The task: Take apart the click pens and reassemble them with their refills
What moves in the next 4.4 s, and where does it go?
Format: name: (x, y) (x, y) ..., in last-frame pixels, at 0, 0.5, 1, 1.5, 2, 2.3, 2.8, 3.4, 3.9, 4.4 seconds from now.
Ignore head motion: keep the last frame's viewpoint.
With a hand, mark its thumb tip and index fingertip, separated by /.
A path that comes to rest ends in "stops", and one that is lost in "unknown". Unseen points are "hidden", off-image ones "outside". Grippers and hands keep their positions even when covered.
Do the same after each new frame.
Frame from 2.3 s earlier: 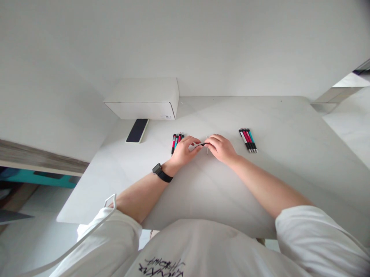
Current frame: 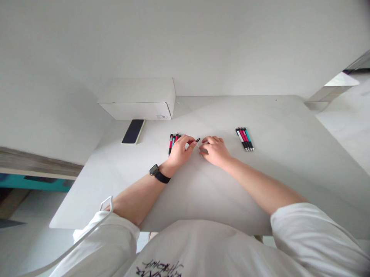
black pen grip section with metal tip: (197, 141) (196, 141) (194, 139) (197, 141) (198, 143) (197, 142) (200, 145) (206, 163) stops
teal pen barrel: hidden (215, 146) (215, 146) (215, 146) (215, 146) (215, 146) (215, 146) (214, 142) (208, 143) (200, 141)
white pen refill: (203, 149) (195, 161) (200, 150) (213, 129) (210, 134) (204, 135) (207, 142) (213, 164) stops
left hand: (194, 142)/(195, 144) (194, 142)/(195, 143) (193, 141)/(193, 141) (195, 143)/(196, 144) (197, 144)/(197, 145) (196, 143)/(196, 143) (199, 147)/(199, 147) (206, 163)/(205, 161) (199, 150)/(200, 146) (197, 147)/(199, 146)
right hand: (201, 152)/(200, 150) (203, 157)/(201, 159) (209, 149)/(203, 150) (210, 133)/(211, 133) (205, 139)/(206, 138) (210, 134)/(210, 130) (213, 131)/(216, 129) (216, 144)/(215, 141) (207, 145)/(202, 144) (209, 137)/(205, 136)

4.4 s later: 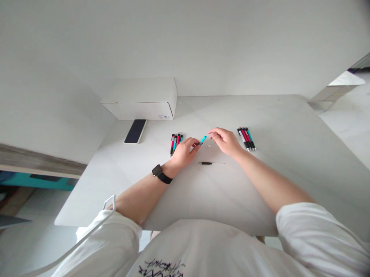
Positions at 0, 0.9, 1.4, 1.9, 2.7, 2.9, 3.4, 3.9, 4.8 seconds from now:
black pen grip section with metal tip: (205, 163) (205, 163) (205, 163) (205, 163) (205, 163) (205, 163) (205, 163) (207, 157) (196, 139)
teal pen barrel: (202, 141) (202, 139) (204, 140) (205, 141) (205, 142) (206, 142) (215, 133) (219, 130) (217, 134)
white pen refill: (215, 163) (215, 163) (215, 163) (215, 163) (215, 163) (215, 163) (215, 163) (217, 158) (205, 136)
small white click mechanism piece: (209, 146) (211, 137) (210, 134) (210, 135) hidden hidden hidden hidden hidden
left hand: (199, 147)/(200, 146) (199, 147)/(200, 145) (200, 147)/(201, 146) (200, 148)/(201, 146) (200, 148)/(201, 146) (200, 148)/(202, 147) (205, 156)/(205, 148) (205, 158)/(205, 157) (194, 142)/(196, 141)
right hand: (210, 137)/(207, 136) (212, 137)/(212, 137) (212, 135)/(212, 135) (210, 137)/(210, 136) (207, 141)/(206, 138) (207, 143)/(205, 140) (216, 130)/(213, 133) (221, 126)/(217, 129) (212, 136)/(210, 133)

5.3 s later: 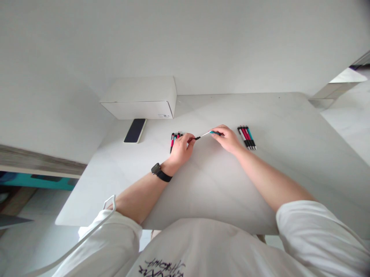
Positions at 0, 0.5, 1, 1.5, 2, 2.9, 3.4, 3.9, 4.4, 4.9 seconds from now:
teal pen barrel: (216, 133) (211, 139) (208, 142) stops
left hand: (194, 141)/(195, 140) (195, 142)/(196, 142) (197, 144)/(198, 144) (197, 144)/(198, 148) (197, 145)/(199, 144) stops
right hand: (212, 134)/(209, 132) (210, 140)/(206, 137) (208, 143)/(204, 142) stops

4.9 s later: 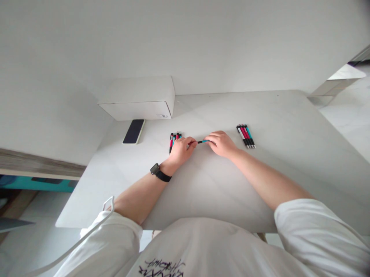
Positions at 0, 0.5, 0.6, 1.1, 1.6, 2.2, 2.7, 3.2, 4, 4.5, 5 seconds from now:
black pen grip section with metal tip: (199, 142) (199, 143) (199, 143) (200, 142) (199, 142) (199, 143) (199, 143) (199, 142) (200, 140) (209, 123) (213, 121)
teal pen barrel: (206, 141) (207, 141) (207, 141) (208, 140) (207, 141) (208, 140) (208, 140) (208, 140) (210, 138) (222, 125) (224, 124)
left hand: (196, 143)/(196, 144) (197, 143)/(197, 144) (197, 144)/(197, 145) (197, 143)/(198, 142) (197, 144)/(198, 143) (196, 144)/(198, 143) (197, 145)/(198, 143) (197, 146)/(198, 143) (197, 145)/(194, 133) (197, 144)/(197, 136) (200, 149)/(201, 144)
right hand: (206, 143)/(204, 142) (206, 143)/(204, 142) (206, 143)/(204, 142) (207, 142)/(204, 141) (206, 143)/(204, 142) (207, 143)/(204, 141) (207, 142)/(205, 142) (207, 141)/(205, 141) (209, 139)/(206, 139) (217, 127)/(215, 127) (220, 125)/(218, 123)

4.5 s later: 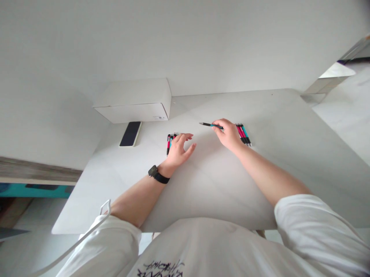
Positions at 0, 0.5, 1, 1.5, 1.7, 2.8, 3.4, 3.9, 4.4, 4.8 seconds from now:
black pen grip section with metal tip: (206, 124) (209, 121) (236, 101) (262, 111) (264, 115) (253, 140) stops
teal pen barrel: (216, 125) (218, 125) (249, 105) (260, 119) (260, 118) (252, 128) (245, 130) stops
left hand: (195, 145)/(194, 137) (197, 150)/(199, 145) (196, 149)/(198, 146) (195, 149)/(197, 147) (195, 149)/(197, 146) (194, 148)/(196, 146) (192, 147)/(195, 143) (183, 146)/(186, 140) (194, 152)/(204, 144) (194, 145)/(195, 141)
right hand: (213, 128)/(211, 127) (217, 125)/(215, 123) (242, 107)/(241, 107) (253, 121)/(252, 120) (253, 123)/(251, 120) (244, 135)/(246, 130) (246, 132)/(247, 130) (220, 136)/(220, 137) (203, 148)/(201, 147) (207, 139)/(205, 142)

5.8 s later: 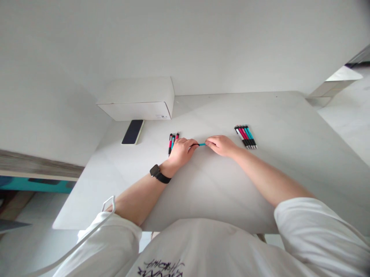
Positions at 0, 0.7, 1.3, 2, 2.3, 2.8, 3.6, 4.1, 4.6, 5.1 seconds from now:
teal pen barrel: (203, 144) (203, 145) (203, 144) (209, 142) (210, 139) (220, 132) (219, 136) (218, 144) (218, 147) (218, 147)
right hand: (206, 144)/(206, 146) (207, 146)/(206, 146) (206, 145)/(206, 145) (209, 145)/(205, 142) (211, 140)/(210, 135) (220, 127)/(220, 127) (217, 131)/(218, 128) (215, 138)/(215, 136) (210, 142)/(208, 140) (212, 135)/(212, 137)

